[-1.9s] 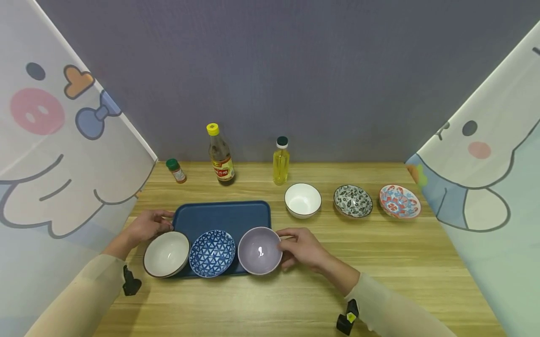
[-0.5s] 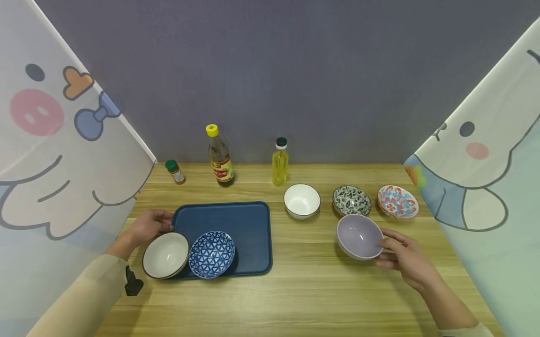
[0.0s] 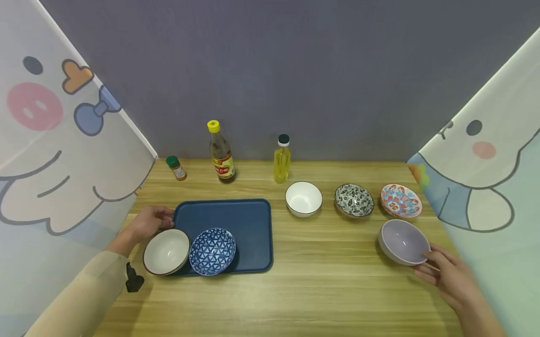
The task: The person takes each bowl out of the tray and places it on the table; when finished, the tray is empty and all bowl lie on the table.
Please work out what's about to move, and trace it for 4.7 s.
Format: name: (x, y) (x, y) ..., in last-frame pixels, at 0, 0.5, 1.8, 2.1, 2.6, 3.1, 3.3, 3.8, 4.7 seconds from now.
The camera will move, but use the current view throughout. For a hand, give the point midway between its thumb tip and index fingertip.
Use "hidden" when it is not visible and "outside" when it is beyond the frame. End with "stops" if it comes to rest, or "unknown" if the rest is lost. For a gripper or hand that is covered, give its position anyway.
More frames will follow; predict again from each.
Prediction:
lavender bowl: (404, 242) (414, 249) stops
right hand: (433, 254) (444, 262) (450, 232) (413, 211) (315, 215) (253, 232) (243, 240) (231, 247) (226, 250)

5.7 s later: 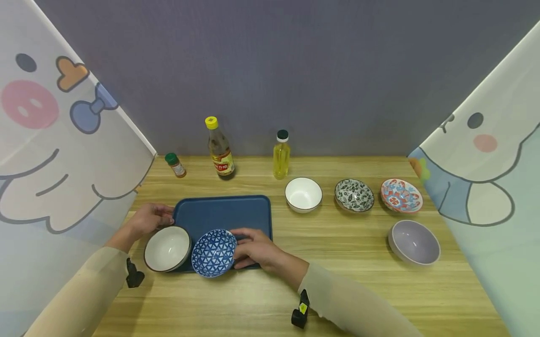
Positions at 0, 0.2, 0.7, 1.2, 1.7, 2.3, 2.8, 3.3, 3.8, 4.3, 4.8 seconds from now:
blue triangle-patterned bowl: (213, 253) (215, 254) (219, 249) (237, 234) (275, 228) (317, 230) (341, 238) (353, 241) (359, 243) stops
right hand: (227, 250) (229, 249) (235, 244) (255, 229) (294, 226) (338, 232) (365, 244) (377, 250) (381, 252) (379, 256) (384, 258)

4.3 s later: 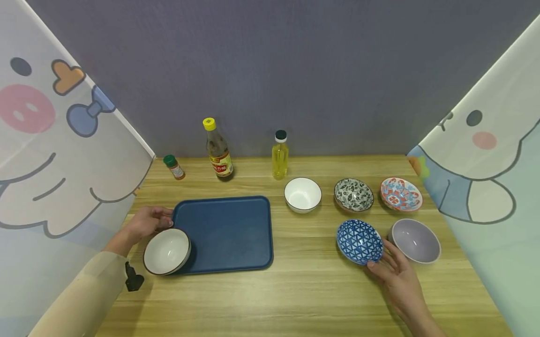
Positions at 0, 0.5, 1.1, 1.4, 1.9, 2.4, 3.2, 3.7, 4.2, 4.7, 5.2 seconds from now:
right hand: (380, 255) (384, 257) (377, 243) (332, 235) (247, 236) (199, 242) (180, 246) (178, 246) (176, 247) (176, 249) (178, 251)

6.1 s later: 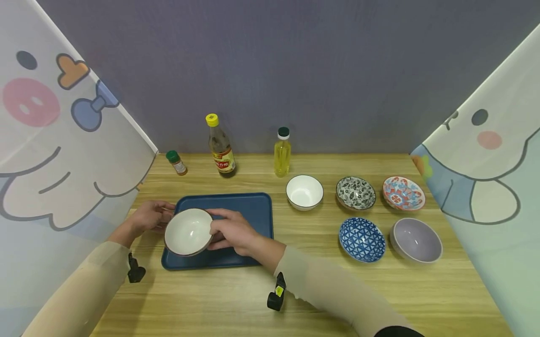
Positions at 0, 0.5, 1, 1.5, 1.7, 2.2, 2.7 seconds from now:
off-white bowl with brown rim: (188, 232) (216, 227) (252, 228) (278, 234) (285, 235) (295, 237) (302, 238)
right hand: (201, 225) (229, 220) (267, 223) (296, 232) (304, 235) (315, 243) (322, 245)

